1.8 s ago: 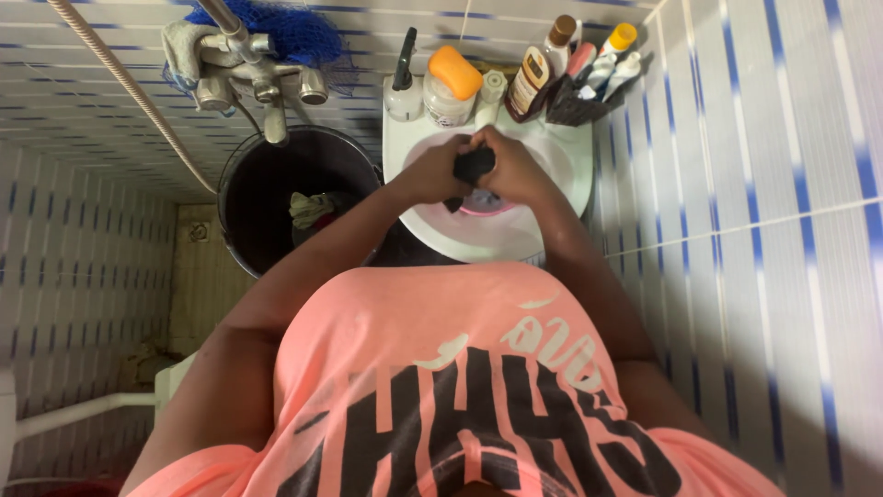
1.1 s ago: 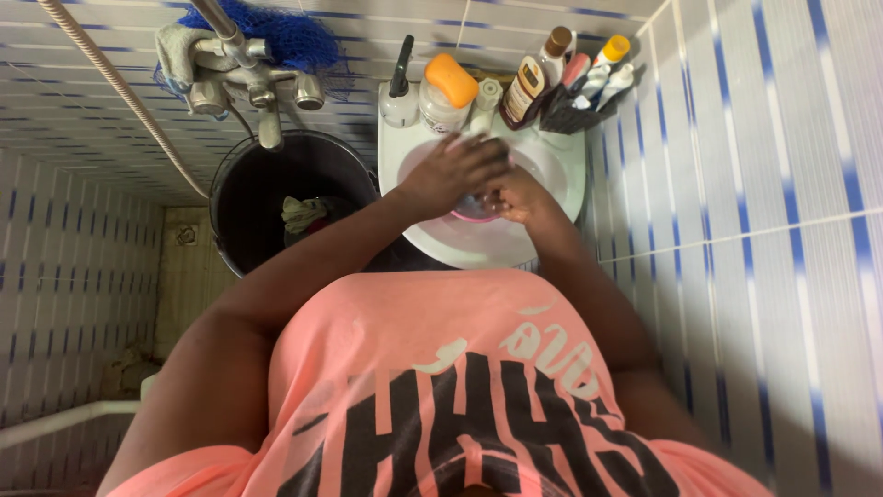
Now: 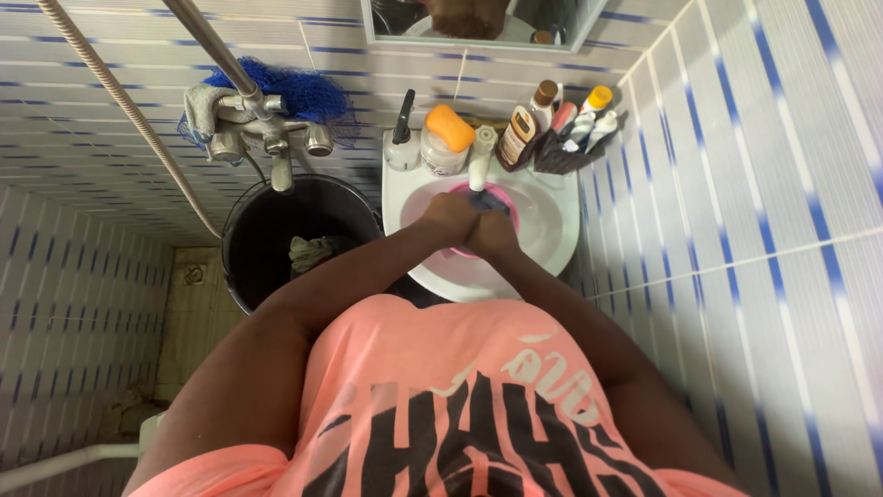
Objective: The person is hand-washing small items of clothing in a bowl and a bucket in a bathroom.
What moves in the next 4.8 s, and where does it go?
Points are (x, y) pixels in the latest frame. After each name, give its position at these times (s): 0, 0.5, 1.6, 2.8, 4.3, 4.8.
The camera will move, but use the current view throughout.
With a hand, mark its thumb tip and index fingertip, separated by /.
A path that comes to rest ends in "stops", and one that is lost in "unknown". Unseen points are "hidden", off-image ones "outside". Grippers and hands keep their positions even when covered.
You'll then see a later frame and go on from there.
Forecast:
black underwear: (484, 204) (481, 204) (482, 208) (508, 191) (504, 186) (478, 204)
left hand: (461, 230)/(462, 228) (465, 239)/(457, 236) (318, 248)/(314, 253) (328, 232)/(335, 230) (434, 214)/(438, 201) (442, 174)/(446, 177)
right hand: (457, 230)/(467, 224) (450, 243)/(469, 232) (503, 217)/(502, 213) (521, 159)/(526, 151) (539, 155)/(539, 145) (516, 202)/(521, 191)

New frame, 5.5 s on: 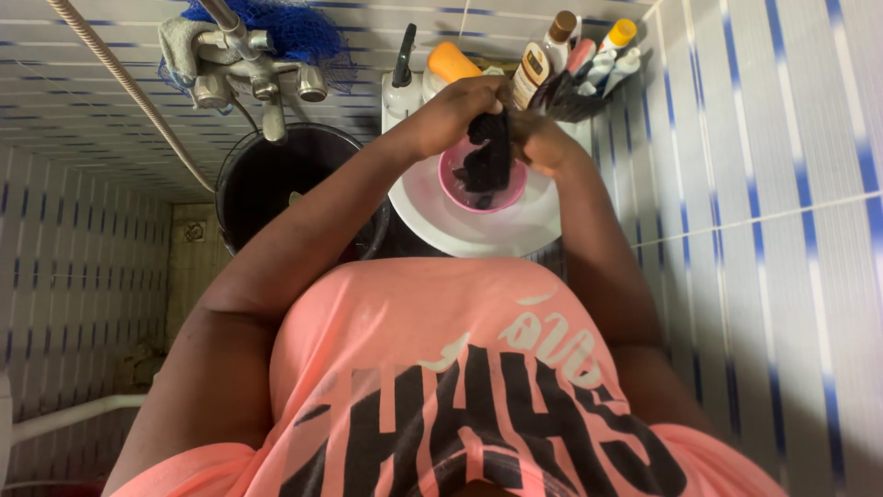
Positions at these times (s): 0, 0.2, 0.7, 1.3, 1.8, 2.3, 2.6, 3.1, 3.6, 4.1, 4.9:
black underwear: (487, 152) (485, 160) (504, 122) (492, 145) (474, 175) (481, 186) (491, 149) (516, 157) (478, 156) (479, 156) (479, 181)
left hand: (493, 105)/(503, 114) (492, 106)/(504, 116) (439, 73)/(432, 79) (498, 95)/(495, 82) (387, 151)/(393, 145) (369, 189)/(372, 176) (443, 183)/(440, 153) (474, 167)/(474, 146) (464, 159)/(470, 123) (468, 184)/(468, 152) (482, 183)/(509, 159)
right hand: (502, 124)/(496, 130) (474, 154)/(476, 164) (571, 109)/(580, 84) (521, 129)/(530, 69) (483, 185)/(472, 178) (495, 186)/(484, 174) (523, 144)/(521, 126) (581, 176)/(582, 162) (474, 183)/(475, 174) (478, 177)/(480, 153) (461, 202)/(460, 203)

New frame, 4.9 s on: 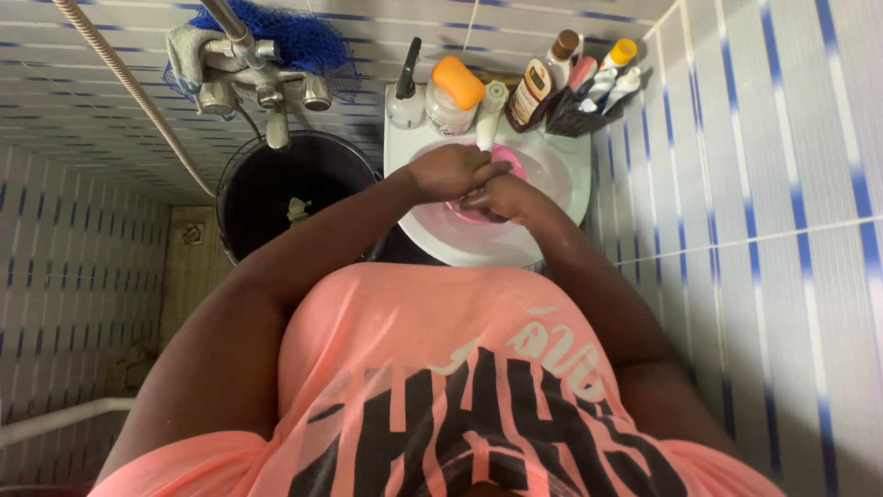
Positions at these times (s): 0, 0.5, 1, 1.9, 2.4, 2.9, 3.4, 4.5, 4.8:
pink plastic bowl: (486, 184) (486, 184) (486, 184) (531, 187) (558, 181) (565, 170) (551, 166) (496, 179) (487, 178)
black underwear: (477, 185) (465, 185) (453, 186) (297, 218) (303, 213) (308, 210) (307, 209) (296, 219) (302, 212)
left hand: (480, 188)/(508, 164) (484, 182)/(484, 172) (446, 212)/(452, 173) (321, 227)/(308, 222) (328, 224)/(316, 216) (333, 222)/(322, 216) (334, 222)/(323, 215) (324, 229)/(304, 222) (334, 223)/(315, 215)
right hand: (459, 205)/(459, 206) (487, 181)/(495, 186) (478, 199)/(486, 174) (574, 208)/(572, 199) (594, 209)/(594, 199) (596, 195)/(618, 173) (581, 201)/(605, 175) (528, 198)/(544, 197) (538, 200)/(549, 195)

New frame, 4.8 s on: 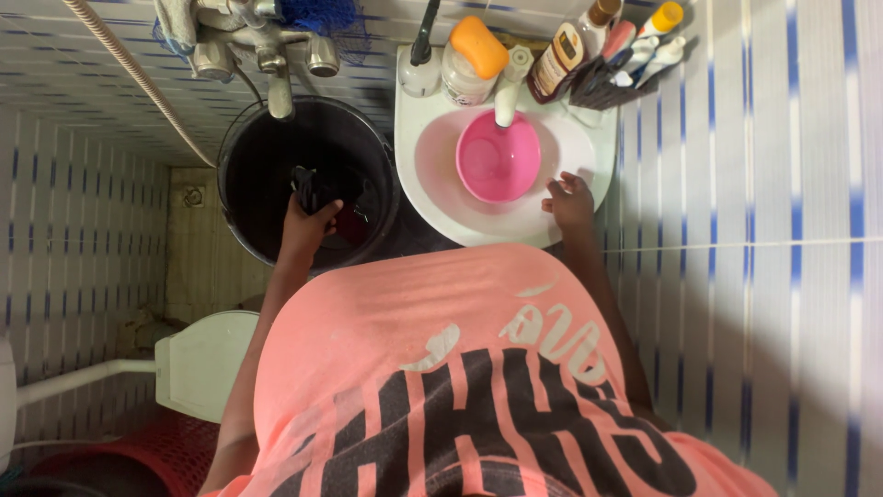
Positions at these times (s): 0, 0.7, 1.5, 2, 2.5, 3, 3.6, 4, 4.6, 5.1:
pink plastic bowl: (498, 156) (500, 164) (534, 163) (518, 185) (487, 174) (496, 161) (483, 155) stops
black underwear: (305, 191) (305, 194) (303, 193) (305, 194) (306, 199) (305, 201) (329, 184) (366, 195) (355, 124) (326, 97)
left hand: (339, 203)/(318, 194) (336, 206)/(317, 195) (335, 206)/(317, 198) (336, 207)/(319, 196) (333, 210)/(314, 204) (332, 212)/(313, 204) (352, 198)/(339, 176) (356, 199)/(356, 179) (298, 199)/(306, 193) (293, 77)/(293, 31)
right hand: (550, 180)/(562, 175) (534, 182)/(535, 183) (568, 183)/(564, 185) (558, 216)/(546, 215) (527, 193)/(534, 201) (525, 185)/(520, 196) (512, 165)/(509, 168) (395, 198)/(391, 189) (370, 107)/(374, 105) (319, 47)/(322, 31)

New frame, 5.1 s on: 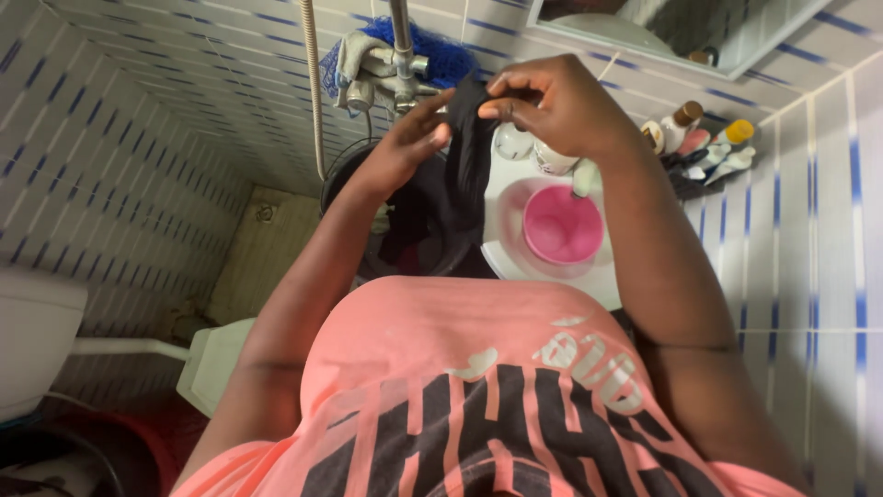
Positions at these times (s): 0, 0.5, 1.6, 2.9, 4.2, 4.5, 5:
black underwear: (468, 149) (456, 95) (507, 126) (656, 171) (567, 232) stops
black underwear: hidden hidden hidden (417, 209) (417, 209) (410, 234) (414, 236)
left hand: (444, 128)/(450, 93) (424, 50)/(421, 43) (424, 96)/(431, 64) (456, 152)/(454, 128) (359, 221)/(362, 215) (317, 246)/(319, 240) (320, 232)/(324, 225)
right hand: (487, 113)/(489, 101) (541, 53)/(545, 45) (602, 68)/(583, 69) (732, 140)/(728, 120) (445, 211)/(441, 210) (424, 228)/(421, 224) (422, 233)/(421, 228)

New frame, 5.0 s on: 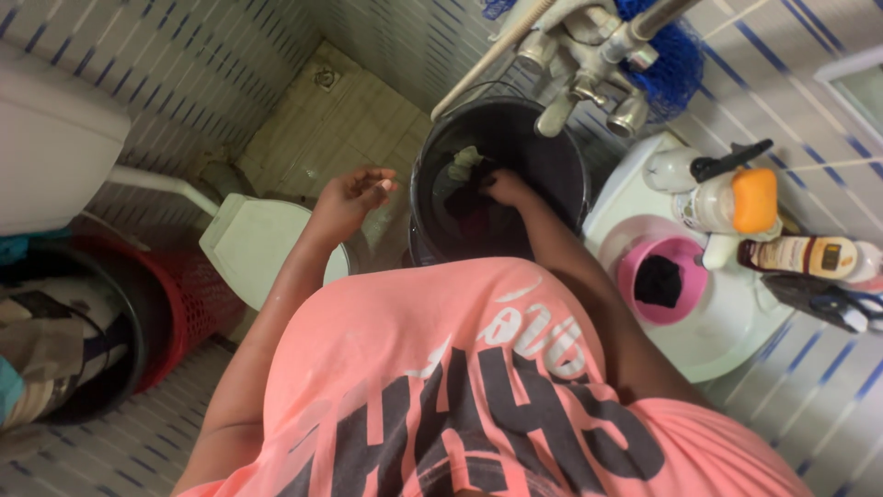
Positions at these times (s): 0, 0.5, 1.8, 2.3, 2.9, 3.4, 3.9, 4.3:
black underwear: (470, 192) (467, 196) (595, 236) (603, 214) (617, 165) (638, 199) (582, 209) (607, 207)
left hand: (384, 185)/(390, 174) (395, 185)/(402, 174) (607, 181)/(588, 191) (593, 167)/(603, 163) (518, 111)/(524, 94) (549, 109)/(547, 96) (557, 112)/(560, 93) (549, 103)/(544, 85)
right hand: (480, 192)/(481, 185) (472, 191)/(461, 173) (688, 235)/(696, 197) (681, 193)/(685, 165) (812, 176)/(823, 158) (856, 215)/(860, 201) (675, 242)/(672, 231) (782, 222)/(760, 231)

